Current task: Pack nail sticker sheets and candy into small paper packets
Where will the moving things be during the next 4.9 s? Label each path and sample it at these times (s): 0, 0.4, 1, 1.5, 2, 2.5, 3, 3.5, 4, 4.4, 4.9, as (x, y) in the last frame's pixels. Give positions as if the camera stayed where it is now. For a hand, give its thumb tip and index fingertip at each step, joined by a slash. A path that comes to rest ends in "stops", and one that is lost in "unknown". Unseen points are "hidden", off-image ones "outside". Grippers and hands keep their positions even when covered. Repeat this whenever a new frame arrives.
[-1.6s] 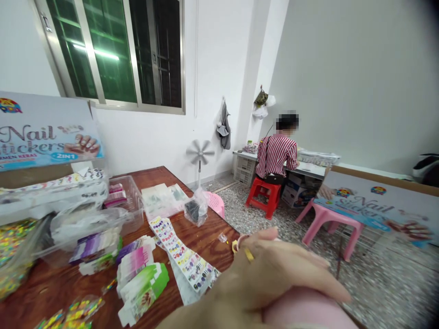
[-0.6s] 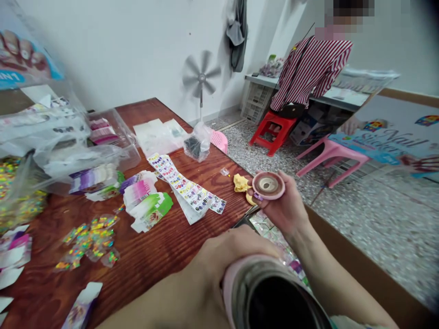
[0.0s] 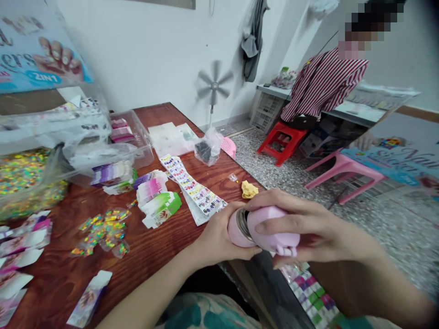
pink thermos bottle: (239, 228) (237, 226) (239, 228) (242, 223) (235, 226) (235, 228) (231, 222) (232, 213) (223, 212) (225, 162) (228, 161)
pink thermos lid: (273, 229) (269, 224) (264, 220) (258, 216) (249, 215) (249, 221) (240, 213) (239, 208) (230, 201) (238, 141) hidden
purple and white paper packet: (90, 298) (90, 298) (90, 298) (90, 298) (90, 298) (90, 298) (90, 298) (90, 298) (90, 298) (90, 298) (98, 284)
left hand: (262, 255)/(252, 209) (260, 253)/(250, 206) (261, 255)/(252, 203) (261, 239)/(248, 202) (254, 249)/(245, 206) (257, 250)/(247, 208) (250, 235)/(234, 201) (246, 222)/(232, 198) (245, 216)/(226, 190) (200, 215)/(191, 194) (116, 285)/(88, 271)
right hand: (277, 261)/(254, 232) (275, 255)/(251, 228) (270, 247)/(247, 223) (250, 226)/(241, 190) (238, 227)/(241, 203) (237, 237)/(231, 208) (223, 212)/(225, 199) (224, 207)/(228, 194) (215, 203)/(219, 189) (225, 145)/(233, 138) unknown

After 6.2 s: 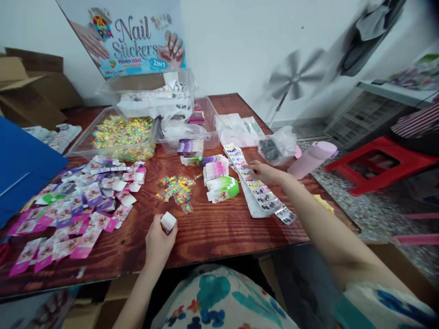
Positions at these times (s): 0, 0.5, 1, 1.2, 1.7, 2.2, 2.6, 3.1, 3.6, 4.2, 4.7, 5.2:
purple and white paper packet: (168, 222) (173, 222) (189, 218) (204, 207) (184, 210) (181, 212) (178, 213) (179, 212) (170, 211) (174, 220) (158, 237) (148, 235)
nail sticker strip: (255, 183) (255, 181) (240, 200) (227, 215) (205, 218) (203, 215) (201, 216) (204, 213) (196, 222) (200, 221) (184, 231) (171, 226)
left hand: (174, 221)/(167, 219) (180, 220)/(172, 218) (207, 214)/(195, 215) (225, 211)/(209, 208) (205, 211)/(192, 212) (202, 215)/(191, 215) (200, 214)/(190, 214) (200, 213)/(191, 212) (195, 211)/(182, 210) (197, 217)/(186, 216) (180, 234)/(170, 234) (168, 229)/(160, 232)

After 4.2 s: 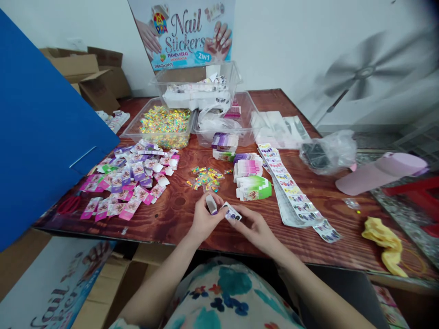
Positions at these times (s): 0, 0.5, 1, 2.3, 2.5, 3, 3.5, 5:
purple and white paper packet: (211, 205) (192, 218) (184, 214) (204, 215) (209, 217) (212, 218) (213, 221) (215, 217)
nail sticker strip: (232, 213) (213, 219) (201, 212) (217, 207) (218, 209) (219, 209) (215, 211) hidden
small clear candy sachet: hidden (214, 199) (213, 198) (212, 211) (212, 214) (215, 213) hidden hidden
left hand: (229, 208)/(218, 205) (208, 221)/(199, 219) (197, 214)/(190, 215) (214, 217)/(204, 211) (213, 220)/(208, 211) (215, 220)/(212, 211) (218, 220)/(213, 211) (217, 219)/(216, 214)
right hand: (232, 221)/(224, 208) (216, 216)/(214, 213) (210, 203)/(213, 205) (217, 210)/(217, 202) (215, 211)/(213, 207) (218, 212)/(215, 204) (219, 214)/(213, 212) (223, 219)/(207, 220)

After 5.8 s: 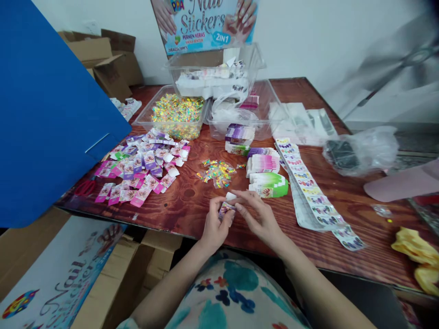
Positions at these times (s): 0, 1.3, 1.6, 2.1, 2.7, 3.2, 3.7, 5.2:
purple and white paper packet: (226, 207) (231, 219) (234, 219) (233, 219) (233, 216) (250, 220) (249, 221) (185, 202)
left hand: (230, 210)/(226, 201) (223, 208)/(223, 201) (225, 211)/(224, 202) (223, 208)/(227, 199) (224, 207)/(225, 196) (235, 212)/(236, 204) (235, 210)/(237, 207) (185, 196)/(180, 189)
right hand: (237, 206)/(230, 192) (234, 212)/(231, 206) (237, 211)/(235, 209) (236, 219)/(229, 209) (236, 216)/(228, 206) (251, 212)/(242, 211) (247, 212)/(241, 214) (221, 185)/(219, 185)

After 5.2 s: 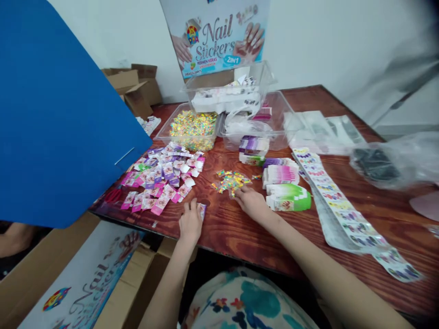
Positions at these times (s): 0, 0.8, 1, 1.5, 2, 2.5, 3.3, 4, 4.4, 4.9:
purple and white paper packet: (202, 212) (195, 204) (192, 205) stops
nail sticker strip: (329, 199) (329, 199) (329, 199) (337, 198) (292, 224) (271, 230) (261, 229) (254, 222) (257, 219) (261, 216)
left hand: (201, 206)/(196, 199) (199, 205)/(189, 195) (200, 206)/(189, 197) (208, 203)/(201, 195) (305, 218)/(305, 219) (276, 214)/(272, 218) (263, 222)/(251, 215) (195, 185)/(191, 179) (198, 182)/(198, 181) (232, 196)/(232, 194)
right hand: (237, 196)/(236, 196) (335, 184)/(324, 175) (326, 187)/(316, 177) (335, 180)/(334, 183) (312, 199)/(304, 198) (286, 221)/(271, 209) (271, 232)/(259, 220) (262, 227)/(256, 222) (261, 220)/(257, 215) (263, 216)/(261, 211)

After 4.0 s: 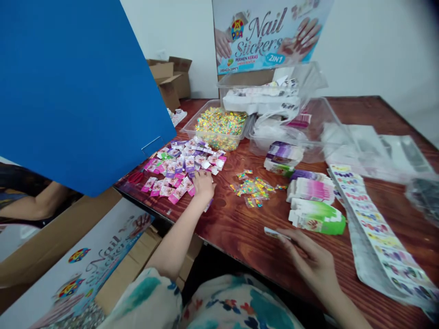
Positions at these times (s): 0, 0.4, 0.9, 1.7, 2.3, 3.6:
nail sticker strip: (272, 232) (276, 230) (280, 228) (283, 217) (282, 225) (268, 224)
pink and white paper packet: hidden hidden (225, 202) (233, 205) (241, 206) (266, 231)
left hand: (213, 182)/(209, 175) (217, 179)/(216, 178) (251, 200)/(250, 198) (273, 221)/(267, 221) (250, 218)/(245, 202) (264, 234)/(264, 221)
right hand: (283, 239)/(277, 233) (283, 232)/(278, 226) (285, 228)/(282, 223) (294, 219)/(288, 214) (284, 224)/(282, 218) (275, 225)/(265, 217)

